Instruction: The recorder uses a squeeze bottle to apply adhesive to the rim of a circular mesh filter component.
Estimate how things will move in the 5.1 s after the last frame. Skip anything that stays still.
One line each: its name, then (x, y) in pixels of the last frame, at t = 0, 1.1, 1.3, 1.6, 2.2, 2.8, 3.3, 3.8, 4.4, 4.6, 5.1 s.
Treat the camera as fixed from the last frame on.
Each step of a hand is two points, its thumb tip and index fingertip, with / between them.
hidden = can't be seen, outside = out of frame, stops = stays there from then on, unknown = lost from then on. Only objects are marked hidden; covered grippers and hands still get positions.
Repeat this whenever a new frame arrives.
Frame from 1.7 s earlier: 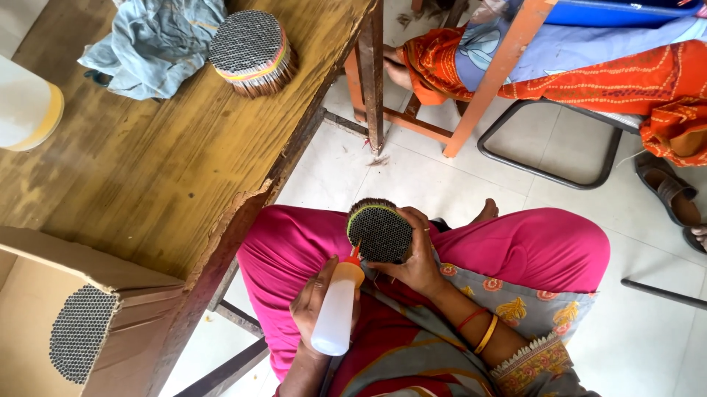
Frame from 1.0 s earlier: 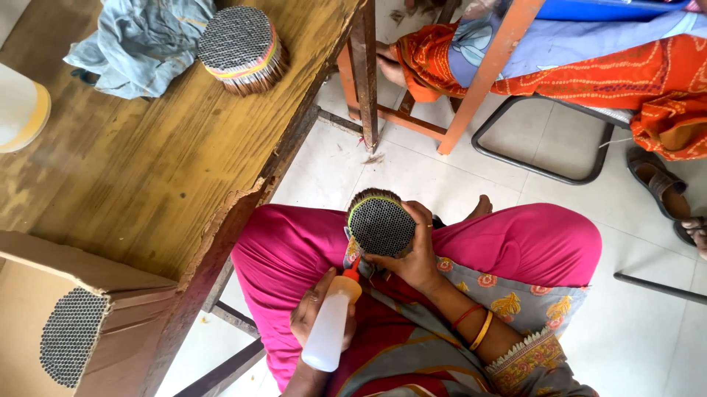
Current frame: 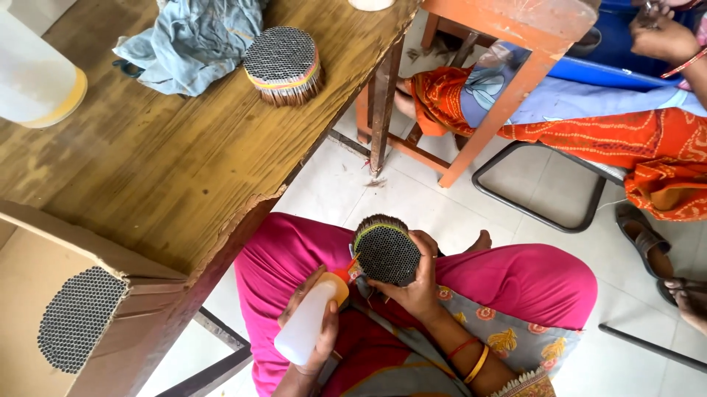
white squeeze bottle with orange nozzle: (310, 319) (300, 303) (285, 299) (313, 314) (359, 321) (366, 326) (360, 320) (357, 323) (356, 321) (359, 316) (348, 320)
round bristle bundle with mesh-like top: (386, 251) (392, 245) (395, 242) (403, 239) (397, 240) stops
left hand: (334, 299)/(325, 281) (321, 292)/(313, 273) (295, 290)/(309, 275) (336, 301)/(323, 280) (372, 298)/(352, 269) (374, 301)/(358, 272) (372, 296)/(353, 268) (363, 295)/(349, 268) (368, 295)/(349, 268) (362, 291)/(349, 264) (362, 293)/(341, 267)
right hand: (371, 279)/(413, 232) (374, 275)/(417, 227) (378, 273)/(423, 226) (382, 268)/(432, 223) (378, 272)/(428, 226) stops

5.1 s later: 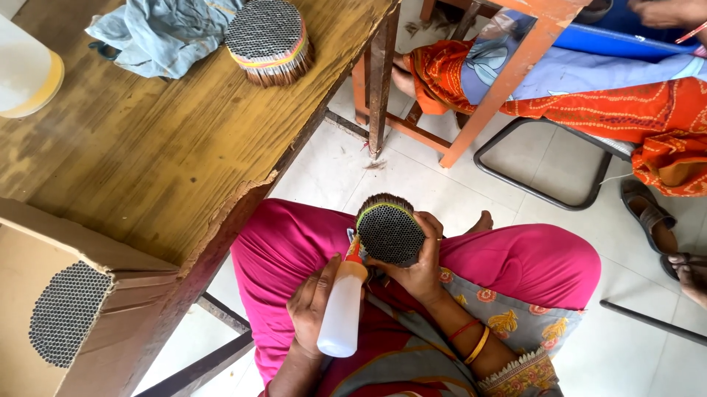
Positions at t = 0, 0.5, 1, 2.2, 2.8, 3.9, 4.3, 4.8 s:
white squeeze bottle with orange nozzle: (342, 309) (348, 312) (353, 314) (344, 316) (357, 307) (353, 307) (350, 310) (347, 301)
round bristle bundle with mesh-like top: (390, 230) (388, 231) (382, 246) (384, 234) (377, 235) stops
left hand: (357, 282)/(335, 256) (366, 286)/(342, 255) (366, 288)/(344, 260) (366, 292)/(344, 262) (375, 284)/(353, 253) (367, 282)/(347, 255) (368, 284)/(346, 256) (362, 276)/(339, 250)
right hand: (370, 261)/(418, 215) (372, 262)/(417, 214) (370, 275)/(407, 229) (369, 266)/(411, 216) (368, 268)/(402, 219) (368, 271)/(398, 224) stops

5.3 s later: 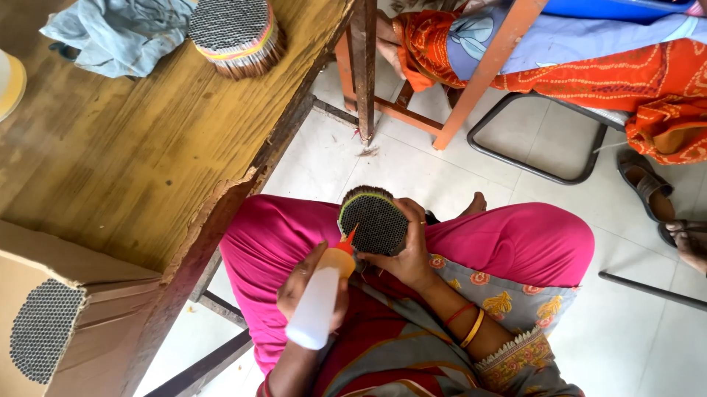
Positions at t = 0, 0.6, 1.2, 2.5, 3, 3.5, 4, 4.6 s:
white squeeze bottle with orange nozzle: (319, 299) (343, 315) (384, 311) (337, 307) (355, 297) (346, 300) (347, 297) (313, 307)
left hand: (342, 272)/(320, 252) (369, 296)/(361, 277) (383, 286)/(374, 256) (357, 281)/(343, 266) (361, 273)/(343, 244) (359, 274)/(336, 248) (359, 271)/(337, 245) (337, 281)/(327, 269)
right hand: (361, 254)/(398, 201) (366, 249)/(413, 195) (362, 254)/(398, 205) (363, 248)/(407, 196) (363, 252)/(397, 203) (362, 249)/(403, 200) (361, 252)/(399, 203) (364, 245)/(408, 195)

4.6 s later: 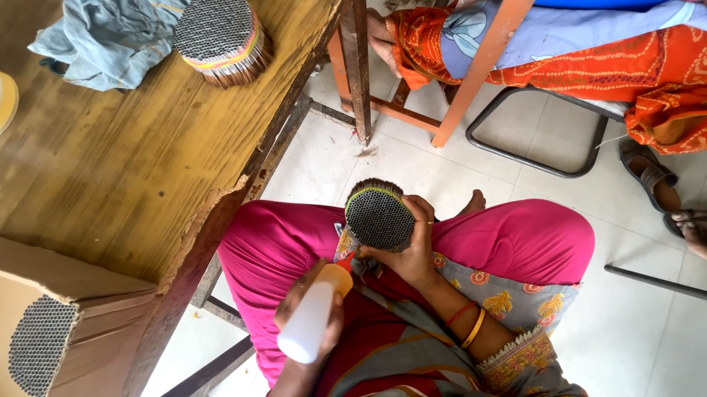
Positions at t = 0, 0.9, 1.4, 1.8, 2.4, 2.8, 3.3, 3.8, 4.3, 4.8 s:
white squeeze bottle with orange nozzle: (313, 312) (349, 314) (357, 312) (359, 308) (364, 305) (347, 311) (358, 307) (323, 303) (329, 294) (337, 301)
round bristle bundle with mesh-like top: (379, 215) (381, 212) (376, 215) (376, 216) (373, 219) (382, 211) (377, 215) (361, 217) (364, 218) (362, 223)
left hand: (337, 285)/(326, 273) (367, 290)/(353, 271) (360, 286)/(347, 263) (364, 284)/(349, 258) (373, 282)/(355, 254) (369, 290)/(352, 268) (374, 283)/(355, 258) (346, 288)/(335, 270) (350, 281)/(339, 269) (352, 285)/(334, 261)
right hand: (364, 247)/(406, 197) (367, 245)/(410, 196) (362, 249)/(404, 201) (362, 249)/(402, 199) (363, 253)/(398, 204) (366, 245)/(409, 193) (365, 249)/(404, 197) (358, 247)/(381, 196) (363, 250)/(384, 201) (363, 257)/(378, 201)

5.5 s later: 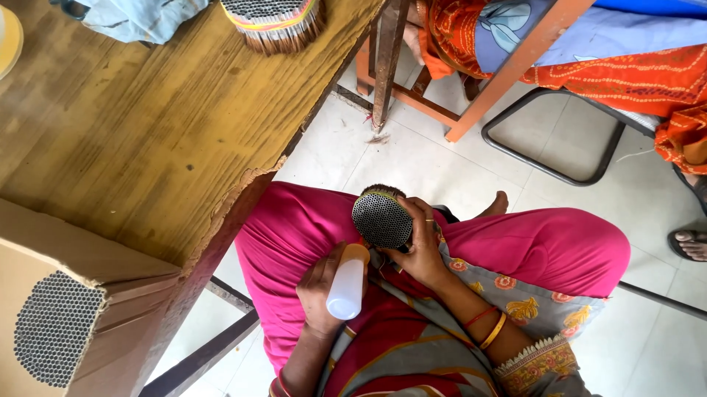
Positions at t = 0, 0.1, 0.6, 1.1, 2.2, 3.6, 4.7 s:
white squeeze bottle with orange nozzle: (348, 282) (349, 280) (346, 287) (349, 289) (352, 286) (317, 269) (361, 265)
left hand: (361, 267)/(344, 248) (361, 263)/(343, 244) (363, 271)/(348, 257) (363, 271)/(349, 256) (368, 268)/(356, 258) (337, 254)/(329, 240) (377, 246)/(356, 223)

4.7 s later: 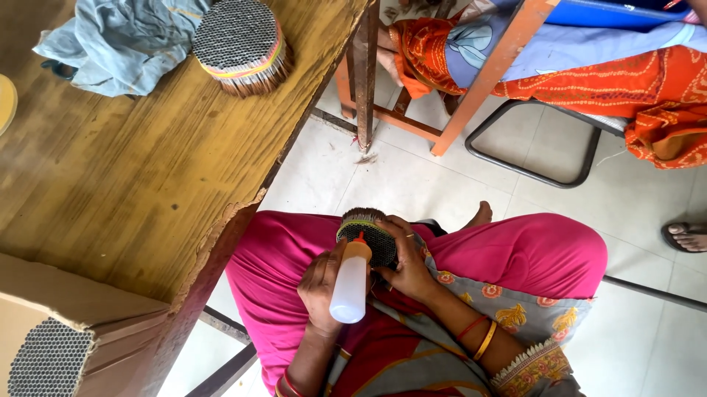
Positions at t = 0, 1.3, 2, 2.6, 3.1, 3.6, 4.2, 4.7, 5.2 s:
white squeeze bottle with orange nozzle: (350, 282) (357, 284) (356, 289) (359, 286) (354, 282) (352, 285) (358, 290) (336, 296) (347, 293)
left hand: (365, 263)/(343, 242) (373, 260)/(349, 237) (373, 269)/(354, 247) (375, 265)/(351, 242) (368, 264)/(346, 239) (367, 260)/(349, 246) (376, 269)/(356, 251) (358, 277)/(337, 260) (370, 272)/(353, 251)
right hand: (375, 270)/(379, 222) (376, 269)/(378, 221) (374, 263)/(384, 210) (375, 266)/(382, 214) (373, 266)/(381, 215) (372, 266)/(382, 214) (376, 261)/(383, 213) (371, 261)/(387, 207) (372, 264)/(380, 210)

